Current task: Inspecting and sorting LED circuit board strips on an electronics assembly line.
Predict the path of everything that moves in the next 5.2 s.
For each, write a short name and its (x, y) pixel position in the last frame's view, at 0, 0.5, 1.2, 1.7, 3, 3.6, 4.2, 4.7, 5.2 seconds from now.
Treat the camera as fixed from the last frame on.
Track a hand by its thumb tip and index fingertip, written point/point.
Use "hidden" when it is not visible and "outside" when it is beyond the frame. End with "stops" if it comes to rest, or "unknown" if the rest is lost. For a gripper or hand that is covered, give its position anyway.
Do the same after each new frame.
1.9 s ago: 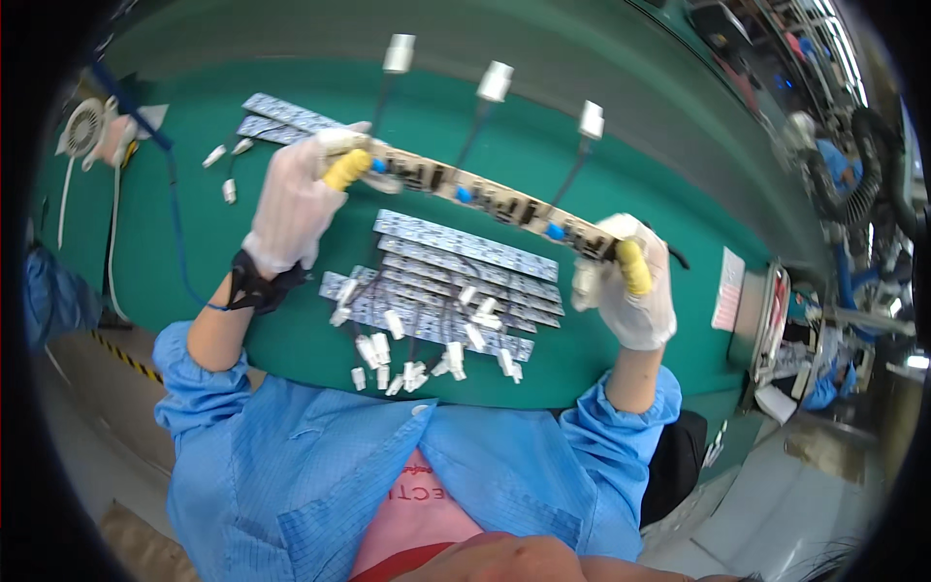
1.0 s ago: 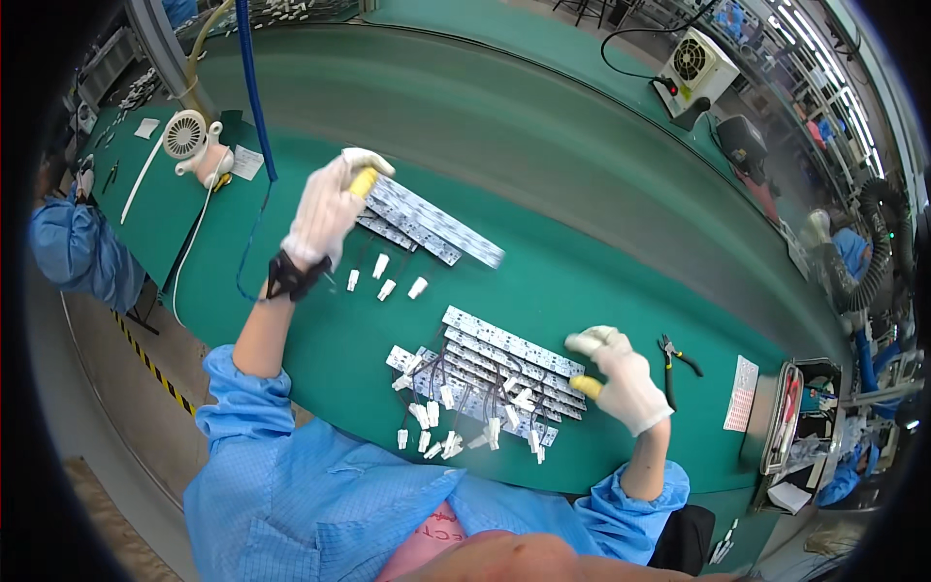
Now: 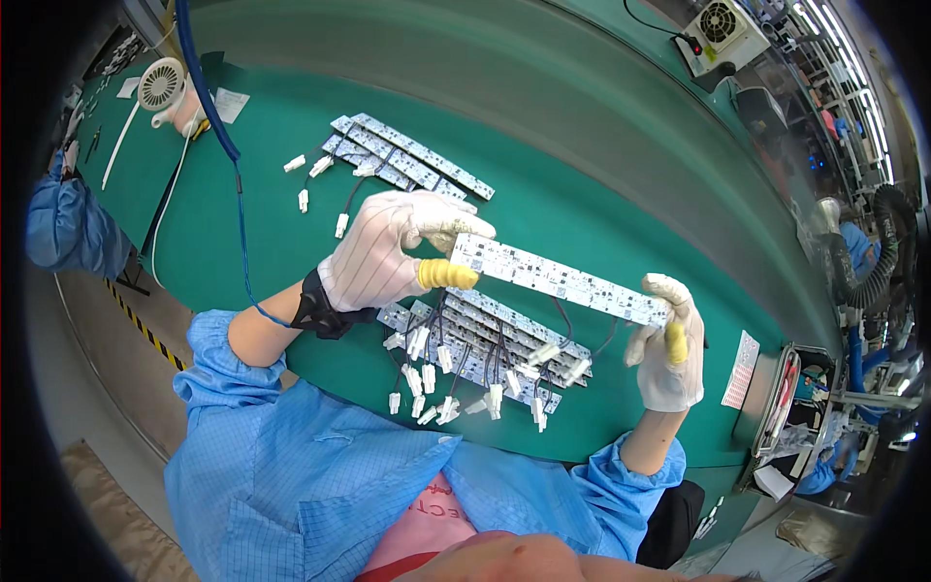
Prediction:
LED circuit strip with three connectors: (561, 281) (551, 280) (543, 272) (546, 271) (545, 269) (541, 265) (545, 256) (539, 254) (546, 251)
left hand: (476, 294)/(477, 232) (467, 271)/(471, 216) (446, 216)/(456, 185) (460, 265)/(475, 208) (438, 211)/(447, 175) (453, 233)/(470, 188) (441, 217)/(465, 202) (431, 199)/(449, 195) (427, 191)/(466, 182)
right hand: (668, 318)/(649, 286) (664, 327)/(651, 299) (669, 343)/(637, 298) (655, 321)/(644, 289) (651, 345)/(631, 296) (656, 329)/(638, 292) (659, 299)/(630, 294) (662, 303)/(623, 305) (632, 320)/(638, 272)

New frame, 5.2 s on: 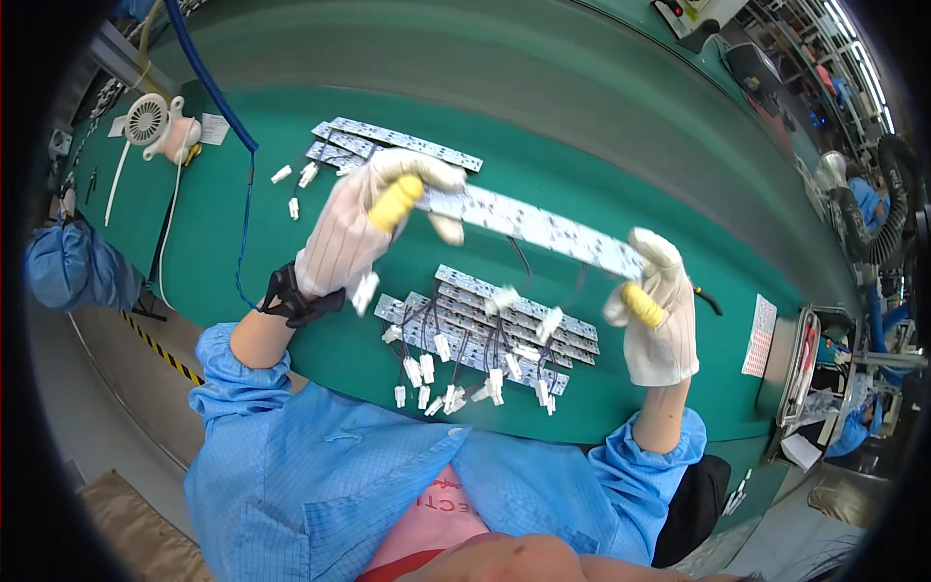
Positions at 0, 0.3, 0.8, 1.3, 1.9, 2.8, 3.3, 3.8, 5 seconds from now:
LED circuit strip with three connectors: (534, 226) (388, 121) stops
LED circuit strip with three connectors: (518, 301) (518, 301) (529, 263) (540, 252) (539, 252) (547, 246) (529, 242) stops
left hand: (398, 178)/(439, 165) (311, 98)/(334, 80) (407, 206)/(464, 162) (465, 273)/(466, 218) (455, 272)/(455, 211) (444, 211)/(442, 169) (440, 244)/(447, 183) (439, 212)/(444, 172) (436, 193)/(451, 158)
right hand: (630, 287)/(633, 237) (591, 318)/(596, 280) (657, 285)/(656, 265) (660, 263)/(647, 243) (663, 282)/(653, 252) (674, 307)/(641, 256) (650, 283)/(640, 249) (661, 288)/(639, 248) (641, 313)/(630, 257)

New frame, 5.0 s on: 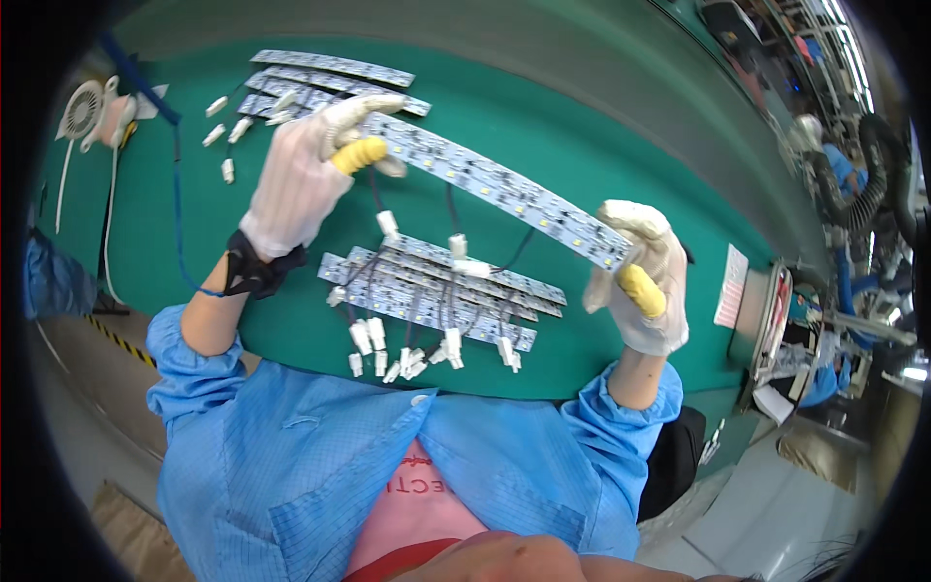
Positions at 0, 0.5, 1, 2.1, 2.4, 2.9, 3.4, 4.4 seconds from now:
LED circuit strip with three connectors: (498, 186) (503, 186) (501, 181) (351, 64) hidden hidden hidden hidden
stack of LED circuit strips: (317, 90) (317, 90) (317, 90) (317, 90) (357, 83) outside outside outside
LED circuit strip with wired connectors: (477, 268) (477, 268) (477, 268) (477, 268) (477, 268) (477, 268) (490, 271) (499, 203)
left hand: (383, 140)/(400, 101) (357, 179)/(386, 147) (355, 134)/(380, 109) (283, 41)/(300, 30) (311, 135)/(334, 56) outside (411, 183)/(430, 125) (406, 246)/(402, 163)
right hand: (621, 269)/(606, 207) (646, 218)/(610, 218) (648, 218)/(599, 229) (600, 235)/(586, 189) (603, 229)/(586, 203) (591, 253)/(587, 219) (565, 302)/(560, 253) (641, 224)/(625, 198)

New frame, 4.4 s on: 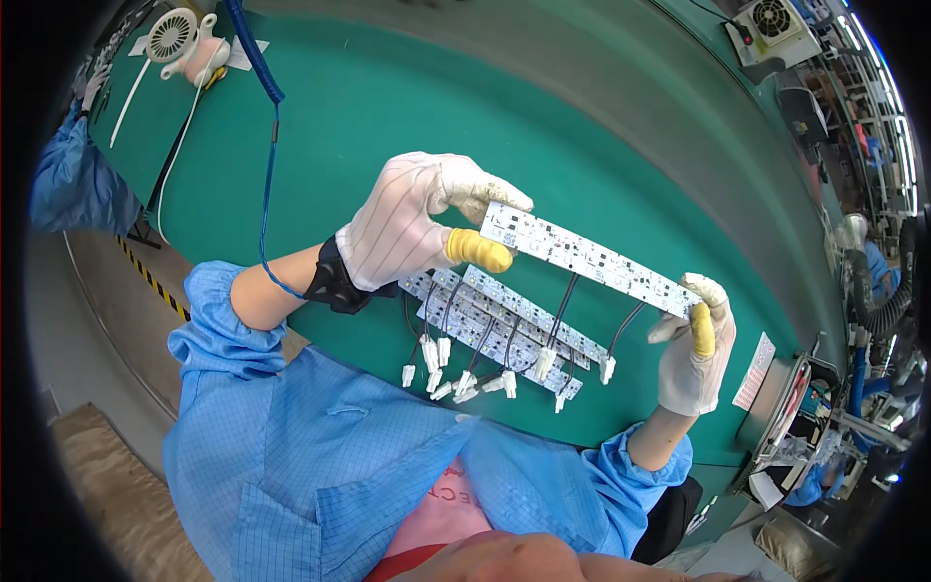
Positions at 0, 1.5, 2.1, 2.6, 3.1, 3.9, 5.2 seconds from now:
LED circuit strip with wired connectors: (589, 259) (566, 256) (619, 281) stops
short LED circuit board segment: hidden hidden (443, 161) (451, 159) (532, 184) (661, 266) (722, 511)
left hand: (503, 278)/(513, 200) (504, 246)/(519, 204) (462, 147)/(465, 144) (461, 142)/(466, 141) (518, 172)/(550, 169) (642, 295)/(669, 227) (497, 195)/(554, 178)
right hand: (700, 303)/(690, 276) (669, 320)/(673, 294) (779, 339)/(788, 329) (761, 353)/(776, 344) (777, 310)/(792, 296) (699, 265)/(741, 234) (727, 520)/(722, 521)

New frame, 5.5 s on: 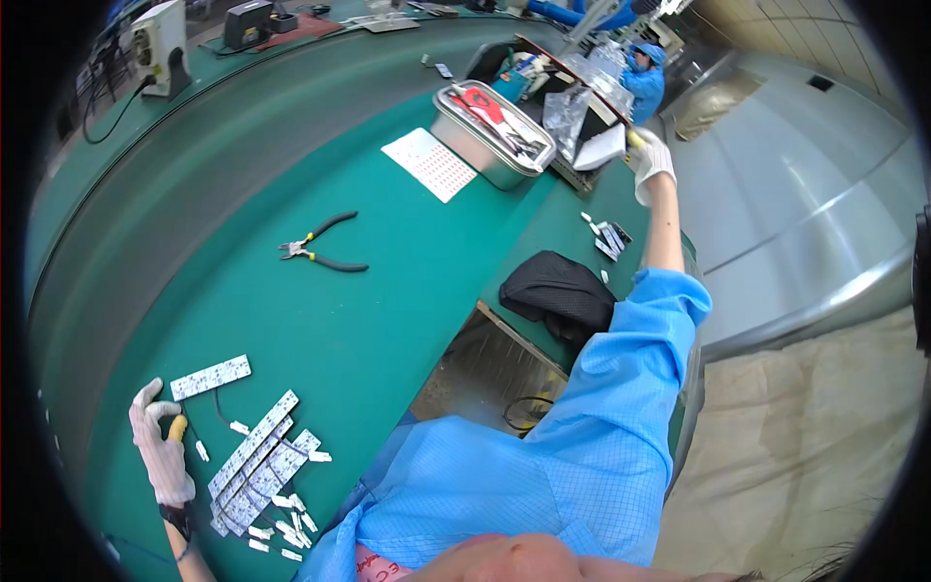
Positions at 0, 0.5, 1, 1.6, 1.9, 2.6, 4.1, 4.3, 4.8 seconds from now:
LED circuit strip with wired connectors: (211, 377) (200, 389) (158, 477) (156, 463) (154, 467) (155, 472) (152, 471) (156, 468) (161, 452)
left hand: (175, 434)/(171, 425) (179, 448)/(164, 421) (189, 488)/(171, 444) (200, 480)/(169, 446) (198, 482)/(169, 448) (199, 485)/(169, 453) (180, 487)/(159, 459) (181, 485)/(163, 458) (165, 483)/(157, 451)
right hand: (616, 130)/(619, 127) (243, 356)/(223, 329) (218, 443)/(178, 379) (203, 379)/(199, 366) (204, 385)/(198, 367) (206, 389)/(201, 373) (204, 406)/(197, 379) (202, 405)/(197, 381) (198, 418)/(187, 389)

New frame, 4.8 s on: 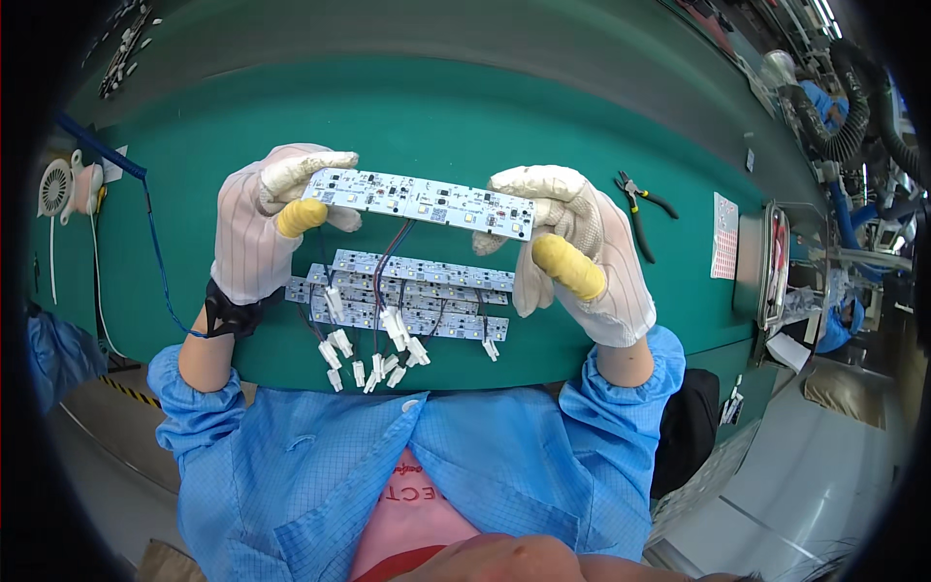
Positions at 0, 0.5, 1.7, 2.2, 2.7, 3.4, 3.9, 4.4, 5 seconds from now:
LED circuit strip with wired connectors: (420, 201) (415, 204) (407, 191) (428, 196) (408, 181) (228, 161) stops
LED circuit strip with three connectors: (425, 271) (425, 271) (425, 271) (425, 271) (425, 271) (425, 271) (423, 241) (444, 211) (429, 196)
left hand: (330, 208)/(343, 162) (350, 234)/(344, 163) (330, 228)/(350, 147) (321, 194)/(336, 161) (331, 169)/(362, 144) (337, 192)/(353, 166) (280, 175)/(352, 152) (344, 200)/(361, 156) (346, 236)/(344, 168)
right hand: (535, 242)/(507, 183) (525, 217)/(513, 172) (515, 193)/(501, 161) (535, 189)/(508, 203) (508, 207)/(492, 170) (519, 276)/(513, 237) (542, 223)/(551, 202) (583, 169)/(565, 158) (595, 168)/(569, 167)

